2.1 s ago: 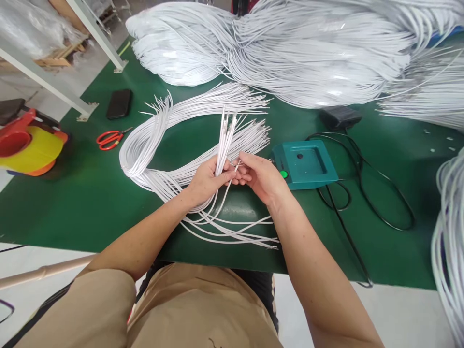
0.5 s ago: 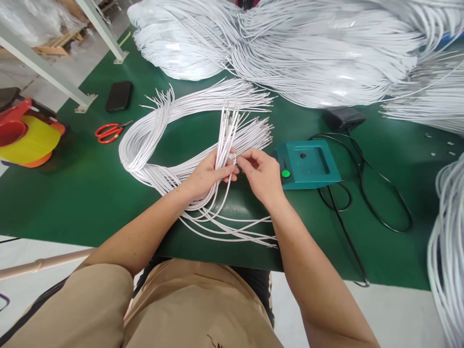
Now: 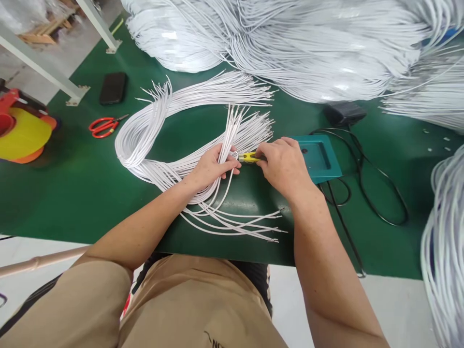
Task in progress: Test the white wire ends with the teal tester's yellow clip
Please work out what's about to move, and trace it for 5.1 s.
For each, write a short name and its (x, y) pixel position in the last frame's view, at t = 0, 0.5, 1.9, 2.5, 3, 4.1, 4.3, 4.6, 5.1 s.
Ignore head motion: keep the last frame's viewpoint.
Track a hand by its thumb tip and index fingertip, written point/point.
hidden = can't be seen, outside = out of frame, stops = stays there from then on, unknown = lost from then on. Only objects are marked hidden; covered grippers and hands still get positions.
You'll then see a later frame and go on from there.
left hand: (241, 163)/(235, 151) (241, 166)/(237, 154) (236, 161)/(238, 156) (237, 160)/(226, 154) (242, 167)/(228, 158) (239, 165)/(227, 157) stops
right hand: (262, 159)/(258, 159) (263, 153)/(259, 152) (259, 142)/(253, 164) (231, 163)/(232, 163) (244, 143)/(241, 151) (237, 153)/(241, 156) (237, 154)/(241, 157) (239, 153)/(237, 149) (235, 154)/(238, 160)

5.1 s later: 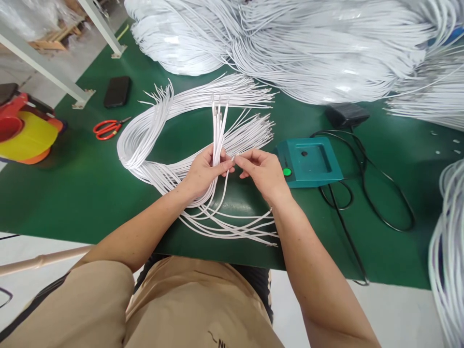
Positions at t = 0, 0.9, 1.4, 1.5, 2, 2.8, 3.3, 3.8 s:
small bunch of white wires: (217, 159) (223, 159) (224, 159) (224, 159) (225, 161) (220, 160) (229, 166) (215, 155)
left hand: (238, 163)/(224, 158) (238, 167)/(239, 151) (238, 166)/(238, 151) (238, 167)/(238, 151) (237, 169)/(239, 155) (236, 167)/(234, 149) (241, 176)/(241, 165) (236, 158)/(222, 152)
right hand: (234, 156)/(237, 162) (263, 158)/(256, 154) (259, 159)/(255, 162) (260, 158)/(255, 159) (269, 149)/(265, 140) (216, 197)/(219, 201) (245, 146)/(246, 152) (234, 156)/(236, 163)

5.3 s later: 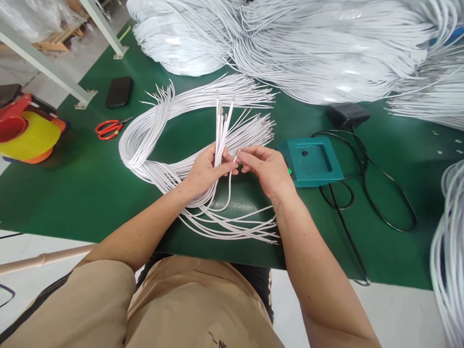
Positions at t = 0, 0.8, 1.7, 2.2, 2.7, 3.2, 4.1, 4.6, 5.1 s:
left hand: (238, 164)/(228, 156) (240, 165)/(239, 150) (239, 168)/(238, 154) (236, 167)/(234, 154) (237, 163)/(232, 157) (240, 174)/(236, 159) (242, 164)/(232, 160) (240, 161)/(223, 157) (238, 159)/(224, 158)
right hand: (237, 153)/(238, 154) (234, 157)/(234, 163) (263, 156)/(256, 159) (282, 144)/(283, 134) (217, 197)/(220, 200) (241, 152)/(241, 156) (240, 148)/(246, 155) (235, 155)/(237, 155) (243, 154)/(242, 156)

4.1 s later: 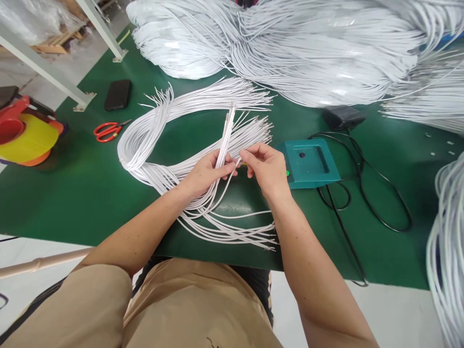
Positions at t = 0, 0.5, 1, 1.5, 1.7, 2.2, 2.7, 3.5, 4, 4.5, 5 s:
small bunch of white wires: (220, 161) (216, 160) (215, 160) (214, 160) (214, 160) (207, 156) (211, 159) (214, 161) (217, 162) (208, 161) (210, 159)
left hand: (240, 166)/(231, 162) (239, 163)/(222, 159) (237, 161)/(223, 160) (235, 163)/(221, 161) (235, 165)/(222, 161) (226, 156)/(215, 152) (230, 160)/(221, 157) (234, 161)/(234, 148) (234, 167)/(239, 162) (226, 161)/(231, 151) (227, 160)/(231, 142)
right hand: (238, 150)/(245, 157) (234, 157)/(236, 157) (242, 156)/(240, 158) (239, 158)/(236, 154) (238, 156)/(239, 156) (233, 161)/(235, 164) (232, 157)/(236, 156) (239, 156)/(236, 155) (239, 162)/(238, 162) (244, 148)/(244, 152) (238, 153)/(230, 148)

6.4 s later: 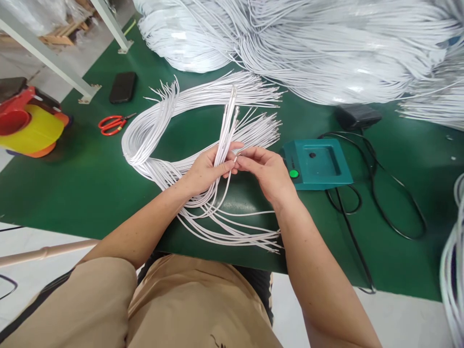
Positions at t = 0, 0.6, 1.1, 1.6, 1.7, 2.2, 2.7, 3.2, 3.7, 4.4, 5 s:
small bunch of white wires: (220, 159) (220, 159) (221, 160) (219, 159) (219, 159) (224, 158) (229, 158) (230, 160) (221, 157) stops
left hand: (238, 163)/(242, 146) (240, 162)/(245, 148) (242, 163)/(244, 157) (238, 163)/(236, 155) (237, 162)/(235, 154) (244, 159)/(239, 153) (241, 160)/(242, 155) (238, 162)/(242, 158) (241, 156)/(239, 148) (241, 159)/(244, 144) (242, 161)/(243, 150)
right hand: (234, 158)/(238, 157) (255, 145)/(256, 144) (239, 158)/(239, 159) (242, 156)/(238, 153) (236, 160)/(235, 159) (264, 156)/(259, 158) (271, 158)/(261, 161) (287, 146)/(289, 133) (267, 147)/(256, 149) (242, 151)/(246, 165) (242, 149)/(240, 156)

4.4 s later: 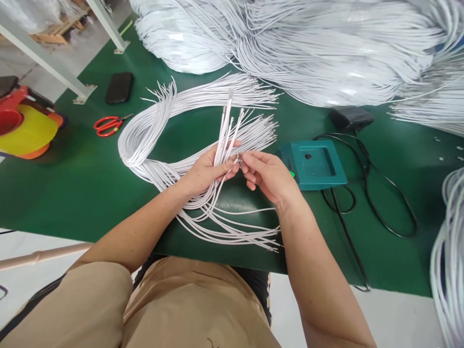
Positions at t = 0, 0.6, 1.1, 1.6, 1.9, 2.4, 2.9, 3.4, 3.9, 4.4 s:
left hand: (238, 160)/(242, 145) (240, 162)/(241, 151) (239, 162)/(238, 146) (238, 164)/(239, 150) (238, 160)/(236, 154) (245, 167)/(234, 161) (242, 168)/(230, 160) (244, 165)/(231, 160) (241, 167)/(230, 163) (241, 165)/(245, 147)
right hand: (240, 153)/(243, 166) (239, 150)/(238, 157) (245, 145)/(240, 158) (238, 154)/(240, 160) (263, 147)/(254, 172) (240, 150)/(246, 156) (229, 157)/(242, 156) (240, 152)/(247, 165) (236, 154)/(240, 158) (243, 159)/(244, 164)

